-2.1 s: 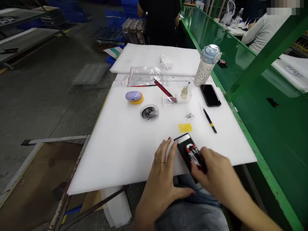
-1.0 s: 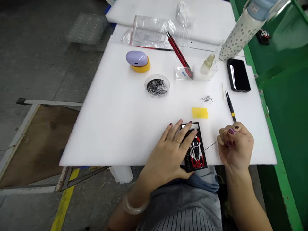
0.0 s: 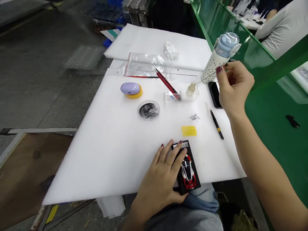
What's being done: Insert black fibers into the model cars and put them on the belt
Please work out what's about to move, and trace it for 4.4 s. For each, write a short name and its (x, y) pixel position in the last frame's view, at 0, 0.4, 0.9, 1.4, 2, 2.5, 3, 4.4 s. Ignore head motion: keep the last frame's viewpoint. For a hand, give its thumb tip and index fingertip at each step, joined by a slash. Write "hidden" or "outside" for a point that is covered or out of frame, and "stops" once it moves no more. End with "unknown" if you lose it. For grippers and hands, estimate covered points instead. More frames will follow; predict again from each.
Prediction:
red and white model car on black base: (187, 168) (186, 169) (187, 172) (189, 163) (186, 161) (185, 161) (185, 161) (188, 167)
black tweezers with yellow band: (217, 124) (217, 124) (218, 126) (226, 109) (215, 100) (212, 100) (213, 101) (224, 110)
glue needle with black knob: (207, 78) (199, 81) (195, 82) stops
left hand: (187, 192)/(186, 151) (189, 188)/(186, 151) (191, 200)/(185, 156) (184, 176)/(183, 148) (179, 166)/(184, 151) (181, 167)/(184, 151) (183, 168)/(184, 149) (180, 169)/(184, 150)
right hand: (218, 66)/(217, 75) (198, 76)/(201, 81) (217, 128)/(210, 115) (211, 112)/(208, 117) (196, 108)/(202, 111) (194, 109)/(200, 109) (195, 110)/(200, 110) (207, 116)/(212, 117)

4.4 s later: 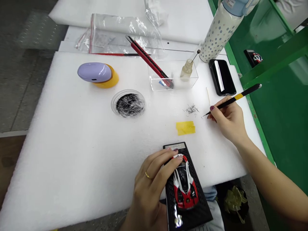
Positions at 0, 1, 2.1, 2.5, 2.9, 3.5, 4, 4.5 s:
red and white model car on black base: (185, 184) (185, 183) (189, 178) (188, 180) (190, 180) stops
black tweezers with yellow band: (233, 99) (236, 114) (234, 147) (224, 139) (236, 163) (226, 179) (223, 180) (222, 179)
left hand: (175, 188)/(180, 158) (182, 207)/(181, 159) outside/(185, 155) outside/(179, 156) outside/(173, 155) outside/(174, 154) outside/(174, 153) outside/(173, 154)
right hand: (209, 107)/(216, 108) (209, 117)/(217, 120) (205, 143)/(209, 145) (196, 129)/(201, 133) (213, 150)/(220, 156) (210, 175)/(213, 177) (208, 178)/(213, 179) (208, 179)/(214, 178)

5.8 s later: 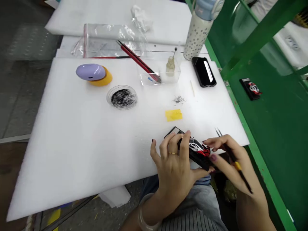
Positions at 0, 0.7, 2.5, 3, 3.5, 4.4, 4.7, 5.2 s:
red and white model car on black base: (193, 148) (195, 145) (285, 171) (285, 171) (292, 184) (293, 192) stops
black tweezers with yellow band: (234, 161) (228, 150) outside outside outside outside stops
left hand: (218, 165)/(190, 133) (207, 159)/(199, 138) unknown
right hand: (211, 152)/(213, 150) (208, 150)/(217, 146) outside outside outside outside stops

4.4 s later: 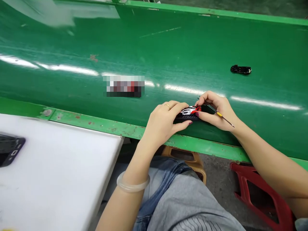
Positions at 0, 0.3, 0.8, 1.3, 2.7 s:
red and white model car on black base: (189, 113) (189, 113) (190, 112) (192, 104) hidden
red and white model car on black base: (124, 87) (124, 87) (124, 87) (124, 87) (105, 201)
black tweezers with yellow band: (216, 112) (217, 112) (217, 112) (232, 100) outside
left hand: (189, 120)/(188, 107) (189, 120)/(187, 107) (189, 120)/(187, 107) (152, 135)/(149, 120) outside
right hand: (196, 114)/(200, 107) (197, 113)/(201, 107) (196, 114)/(200, 107) (213, 102)/(216, 90) outside

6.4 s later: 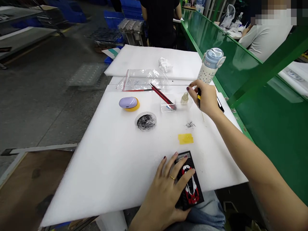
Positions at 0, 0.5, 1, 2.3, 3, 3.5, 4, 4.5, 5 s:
red and white model car on black base: (189, 182) (186, 178) (186, 178) (186, 178) (186, 179) (188, 180) (190, 172) stops
black tweezers with yellow band: (199, 96) (219, 116) (211, 114) (223, 133) (216, 134) (212, 135) (216, 157) (213, 157) (213, 158)
right hand: (186, 85)/(191, 90) (202, 119)/(201, 120) (196, 115)/(201, 118) (207, 133)/(212, 139) (198, 134)/(203, 139) (193, 134)/(199, 138) (208, 155)/(211, 164) (203, 156)/(207, 163) (203, 157)/(207, 163)

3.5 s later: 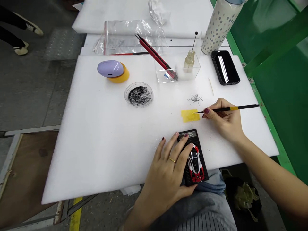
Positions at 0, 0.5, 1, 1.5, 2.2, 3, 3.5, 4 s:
red and white model car on black base: (193, 158) (199, 154) (199, 153) (199, 154) (199, 154) (200, 155) (205, 157) (220, 149)
black tweezers with yellow band: (229, 108) (236, 136) (231, 136) (231, 137) (231, 137) (231, 136) (253, 138) (265, 165)
left hand: (194, 175)/(192, 145) (217, 205)/(189, 136) (203, 176)/(190, 137) (212, 184)/(181, 159) (198, 168)/(181, 160) (214, 194)/(181, 161) (237, 198)/(190, 167) (260, 176)/(227, 169)
right hand: (203, 108)/(208, 114) (225, 134)/(227, 144) (218, 135)/(222, 143) (217, 136)/(221, 143) (217, 136)/(221, 144) (217, 136)/(222, 142) (246, 133)/(244, 140) (235, 156)/(246, 155)

